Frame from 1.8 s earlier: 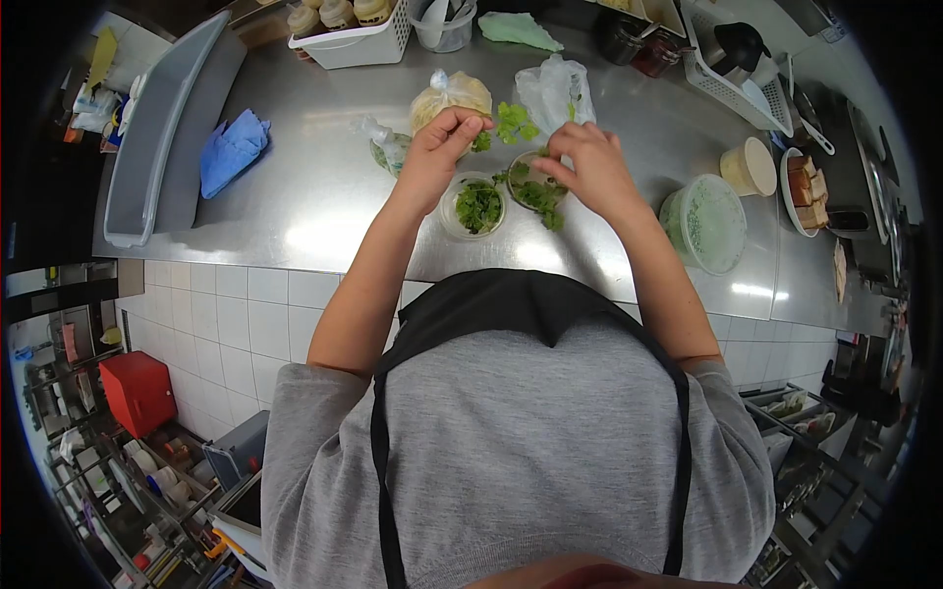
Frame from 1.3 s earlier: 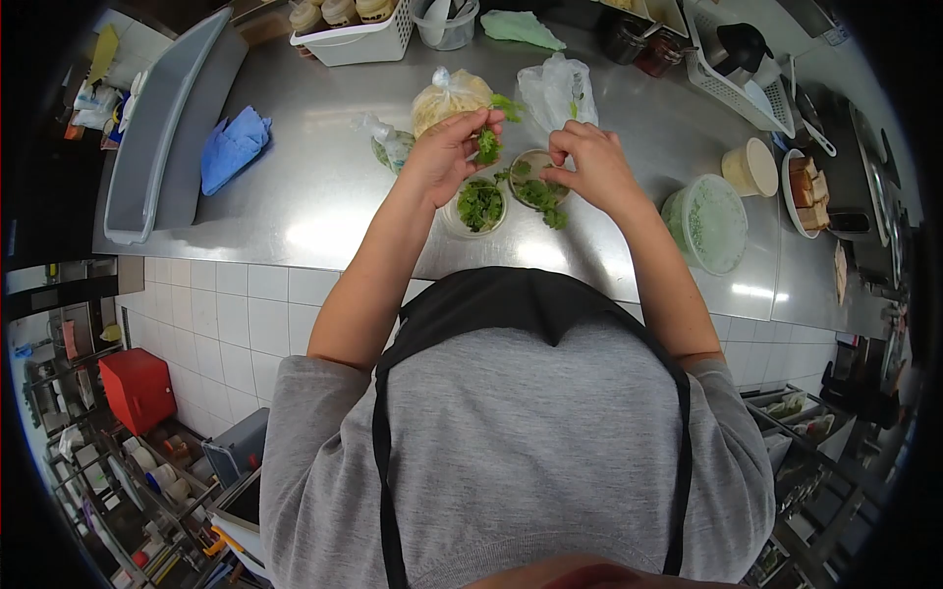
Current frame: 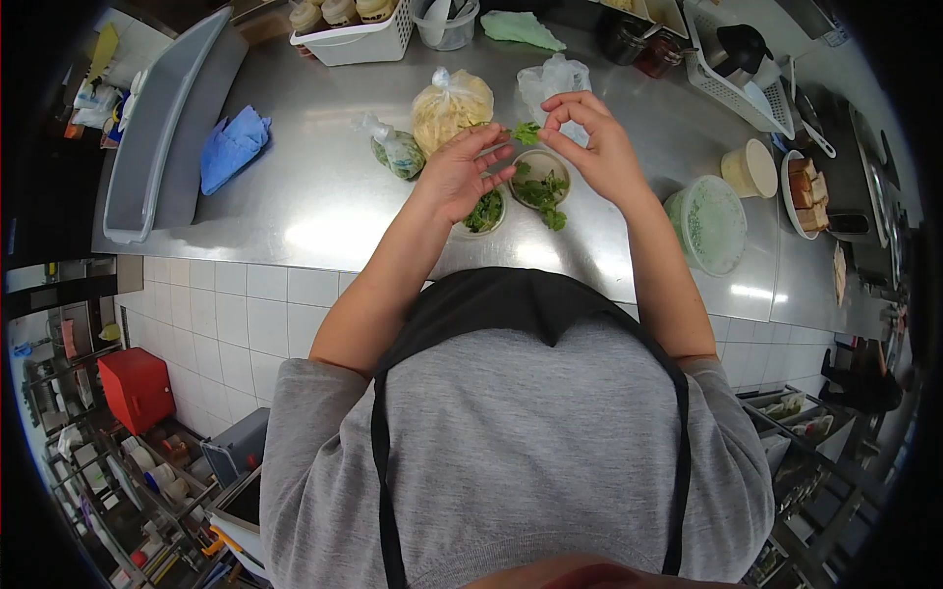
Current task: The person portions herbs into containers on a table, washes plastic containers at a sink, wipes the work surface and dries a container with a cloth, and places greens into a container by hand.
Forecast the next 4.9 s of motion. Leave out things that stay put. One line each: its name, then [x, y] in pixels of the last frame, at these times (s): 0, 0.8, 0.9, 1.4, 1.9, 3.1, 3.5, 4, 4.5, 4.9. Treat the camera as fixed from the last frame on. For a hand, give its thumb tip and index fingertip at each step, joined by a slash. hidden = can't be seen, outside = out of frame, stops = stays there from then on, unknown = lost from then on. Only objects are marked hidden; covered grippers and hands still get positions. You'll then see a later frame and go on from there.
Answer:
leafy cilantro sprig: [523, 134] [516, 171] [518, 173] [521, 172] [522, 176] [524, 162] [521, 143] [507, 133] [452, 165] [437, 168]
small cilantro piece: hidden hidden hidden hidden hidden [632, 104] [601, 89] [573, 142] [585, 169] [594, 190]
left hand: [491, 127]/[499, 128] [520, 149]/[522, 154] [522, 149]/[525, 155] [521, 158]/[524, 160] [523, 162]/[528, 163] [529, 149]/[530, 149] [498, 119]/[506, 118] [481, 120]/[488, 122] [418, 150]/[431, 150] [403, 159]/[415, 157]
right hand: [545, 135]/[553, 130] [537, 157]/[536, 146] [537, 161]/[542, 152] [541, 160]/[544, 153] [545, 158]/[545, 153] [628, 86]/[634, 85] [626, 81]/[627, 80] [593, 127]/[592, 125] [559, 193]/[551, 185] [583, 172]/[582, 170]

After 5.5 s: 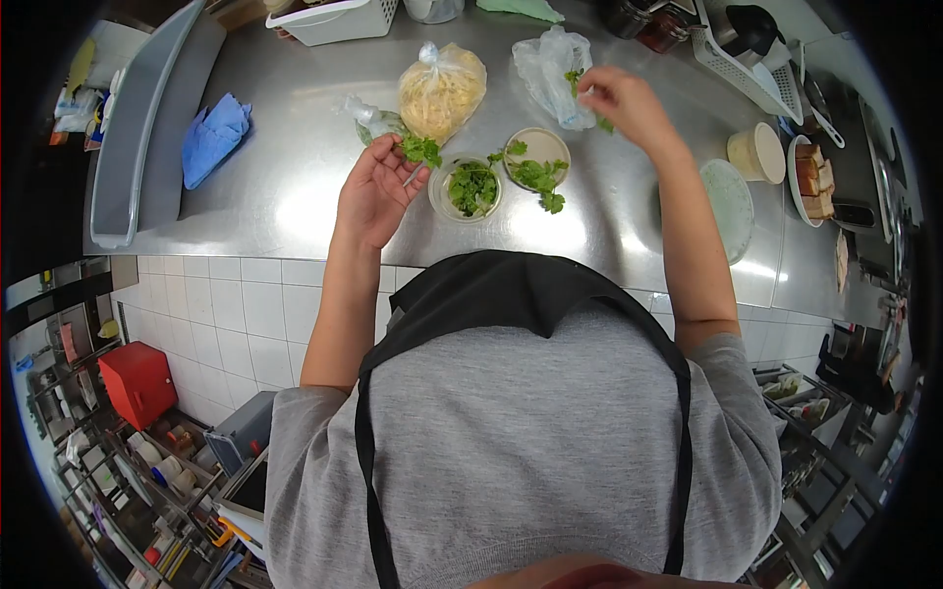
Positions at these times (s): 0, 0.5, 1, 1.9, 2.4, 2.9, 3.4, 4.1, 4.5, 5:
leafy cilantro sprig: [420, 150] [426, 151] [425, 151] [426, 154] [456, 146] [479, 147] [502, 154] [527, 145] stops
left hand: [384, 140]/[397, 138] [389, 140]/[403, 139] [389, 139]/[404, 138] [389, 145]/[402, 140] [419, 135]/[430, 133] [435, 137]/[451, 133] [471, 154]/[475, 140] [429, 140]/[418, 127] [444, 180]/[438, 170] [470, 184]/[472, 157]
right hand: [590, 97]/[584, 82] [562, 160]/[562, 155] [571, 134]/[576, 132] [540, 145]/[539, 141] [538, 137]/[535, 121] [508, 166]/[515, 124] [522, 160]/[525, 129] [547, 145]/[550, 122] [562, 155]/[561, 134] [559, 166]/[560, 139]

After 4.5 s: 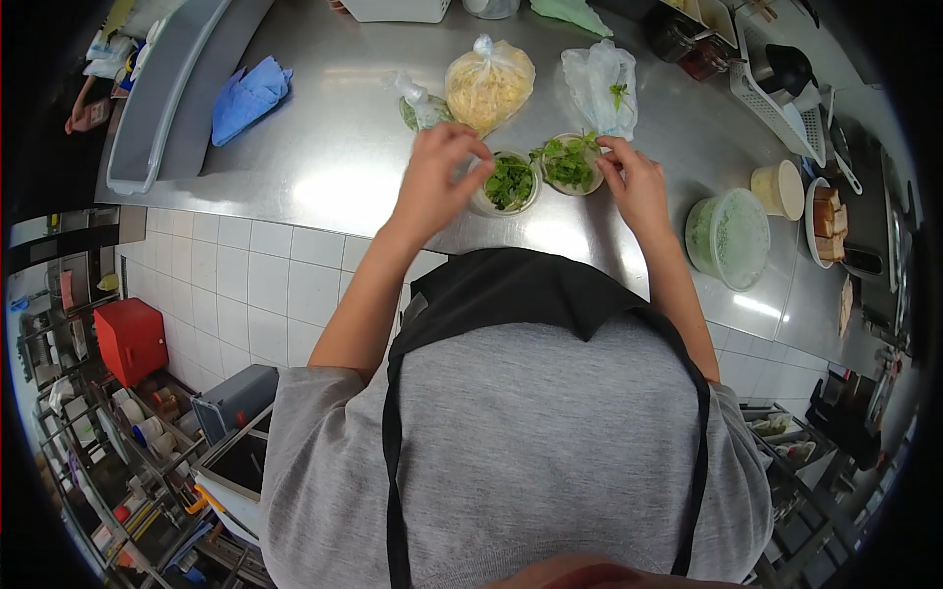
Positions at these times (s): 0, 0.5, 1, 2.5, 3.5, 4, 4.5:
leafy cilantro sprig: hidden hidden hidden [545, 167] [520, 155] [551, 165] [576, 152]
left hand: [488, 168]/[483, 157] [509, 177]/[516, 151] [509, 177]/[511, 157] [534, 164]/[522, 155] [506, 136]/[515, 142] [534, 154]/[540, 159] [564, 142]/[555, 138]
right hand: [601, 163]/[602, 142] [598, 173]/[602, 147] [540, 172]/[536, 157] [565, 157]/[568, 153] [576, 148]/[579, 137] [593, 147]/[588, 135] [660, 143]/[663, 134]

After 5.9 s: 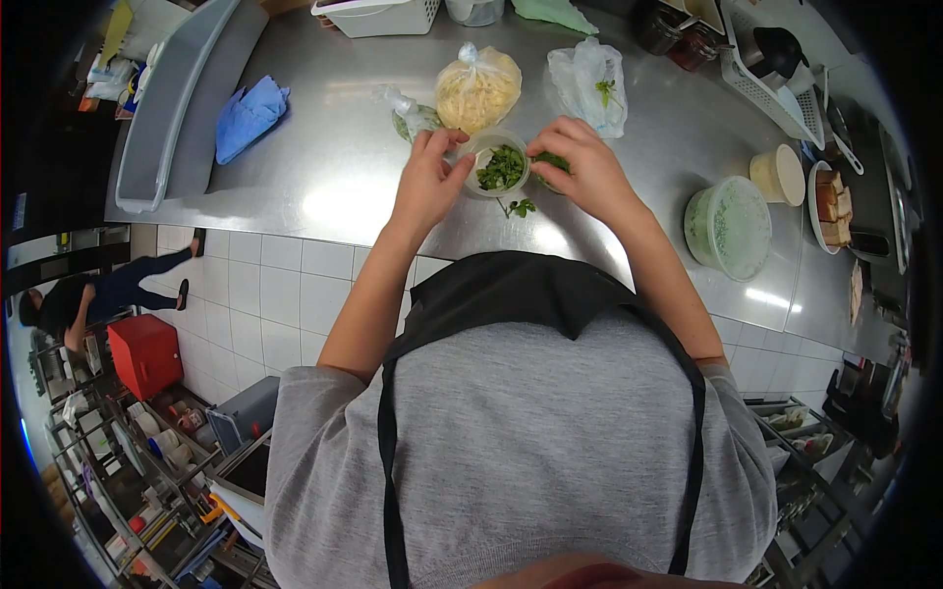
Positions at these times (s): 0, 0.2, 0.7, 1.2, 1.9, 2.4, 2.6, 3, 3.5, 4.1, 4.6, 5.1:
clear round plastic container: [495, 163] [499, 177] [470, 153] [495, 166] [519, 152] [558, 112] [595, 95] [655, 100] [631, 64] [625, 77] [612, 76] [612, 86]
thin white plastic bag: [588, 85] [588, 85] [588, 85] [588, 85] [588, 85] [588, 85] [588, 85] [588, 85] [606, 101] [600, 93] [584, 88] [591, 83]
clump of chopped green herbs: [501, 168] [505, 180] [474, 152] [498, 163] [519, 163] [571, 121] [605, 104] [669, 110] [652, 95] [635, 82] [608, 74] [607, 89]
left hand: [471, 162]/[463, 141] [474, 172]/[466, 142] [439, 148]/[434, 132] [473, 160]/[471, 142] [496, 142]/[496, 129] [520, 106]/[521, 94] [553, 93]/[555, 83] [604, 88]/[622, 95] [575, 77]/[579, 51] [566, 64]/[571, 61] [549, 86]/[558, 61] [559, 85]/[566, 59]
right hand: [541, 166]/[539, 151] [528, 170]/[525, 156] [520, 220]/[517, 204] [534, 182]/[530, 171] [528, 203]/[520, 185] [580, 160]/[568, 141] [594, 146]/[602, 102] [639, 137]/[674, 89] [651, 69]/[645, 63] [605, 96]/[635, 63] [590, 96]/[602, 42] [593, 104]/[605, 53]

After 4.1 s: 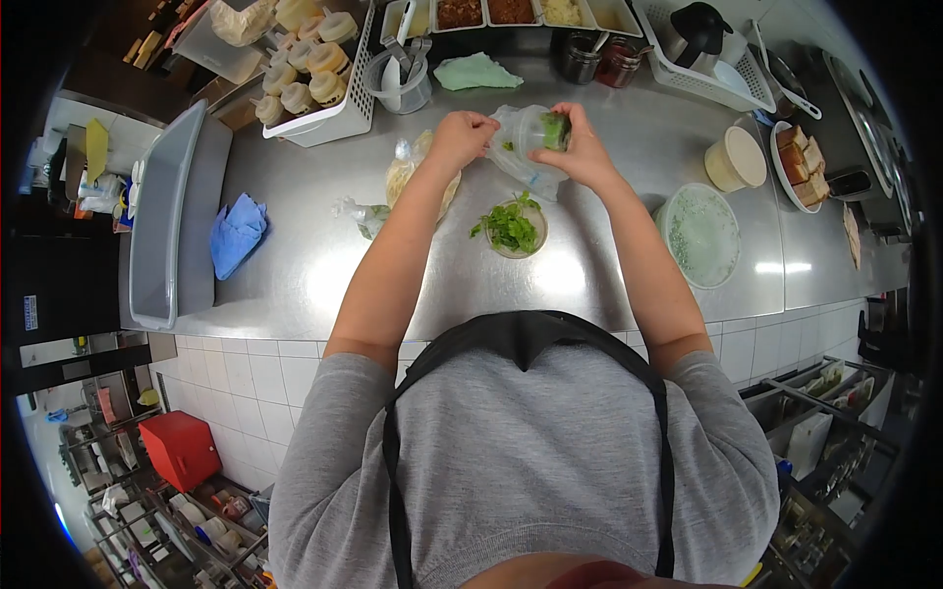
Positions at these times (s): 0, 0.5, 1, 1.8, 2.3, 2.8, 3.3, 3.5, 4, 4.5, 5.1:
clear round plastic container: [542, 133] [525, 141] [528, 149] [564, 110] [541, 105] [546, 119] [561, 133] [557, 133] [562, 139] [544, 138] [545, 136]
thin white plastic bag: [520, 159] [507, 157] [508, 154] [546, 171] stops
clump of chopped green herbs: [556, 131] [524, 138] [526, 152] hidden hidden hidden hidden hidden hidden hidden hidden
left hand: [491, 133]/[498, 126] [484, 157]/[487, 129] [491, 155]/[492, 126] [529, 108]/[504, 74] [526, 120]/[497, 75] [526, 134]/[495, 89] [541, 156]/[521, 94] [541, 157]/[520, 100] [546, 164]/[525, 106] [514, 157]/[505, 103] [521, 159]/[503, 96]
right hand: [533, 154]/[555, 108] [517, 160]/[511, 105] [522, 167]/[517, 115] [602, 81]/[546, 102] [543, 144]/[566, 105] [534, 177]/[532, 117] [550, 188]/[546, 150] [564, 190]/[561, 155] [568, 189]/[574, 161] [561, 217]/[552, 190] [563, 198]/[558, 175]

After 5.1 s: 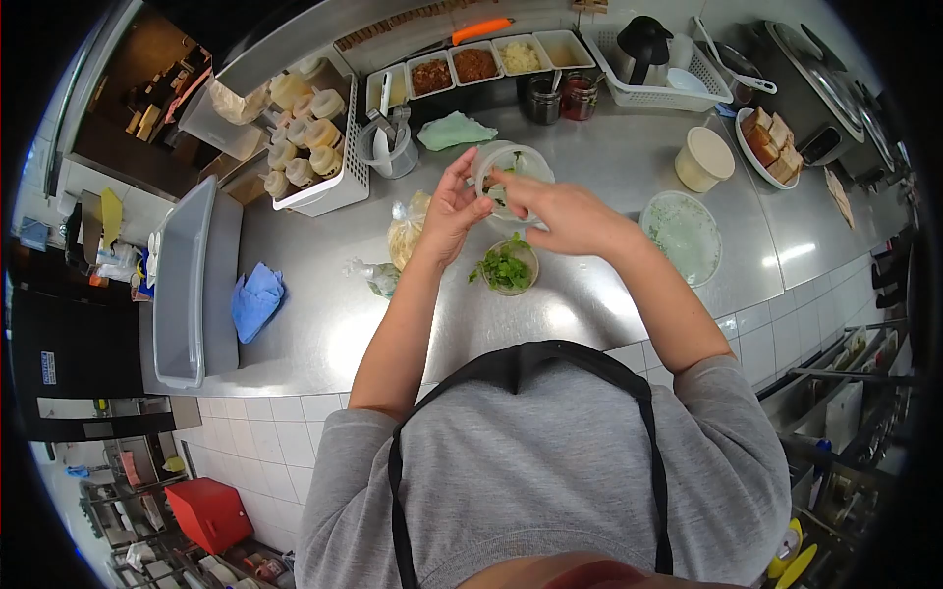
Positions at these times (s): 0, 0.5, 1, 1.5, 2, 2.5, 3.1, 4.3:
clear round plastic container: [511, 178] [521, 179] [517, 171] [494, 143] [486, 165] [447, 172] stops
left hand: [495, 202]/[473, 151] [510, 207]/[488, 154] [514, 200]/[485, 149] [492, 159]/[459, 129] [478, 164]/[457, 162] [474, 261]/[463, 240] [488, 259]/[488, 243] [485, 270]/[487, 260]
right hand: [535, 229]/[527, 210] [539, 210]/[519, 193] [533, 198]/[520, 177] [538, 173]/[524, 170] [539, 188]/[525, 180] [527, 183]/[525, 173] [528, 180]/[522, 169] [507, 254]/[505, 247]

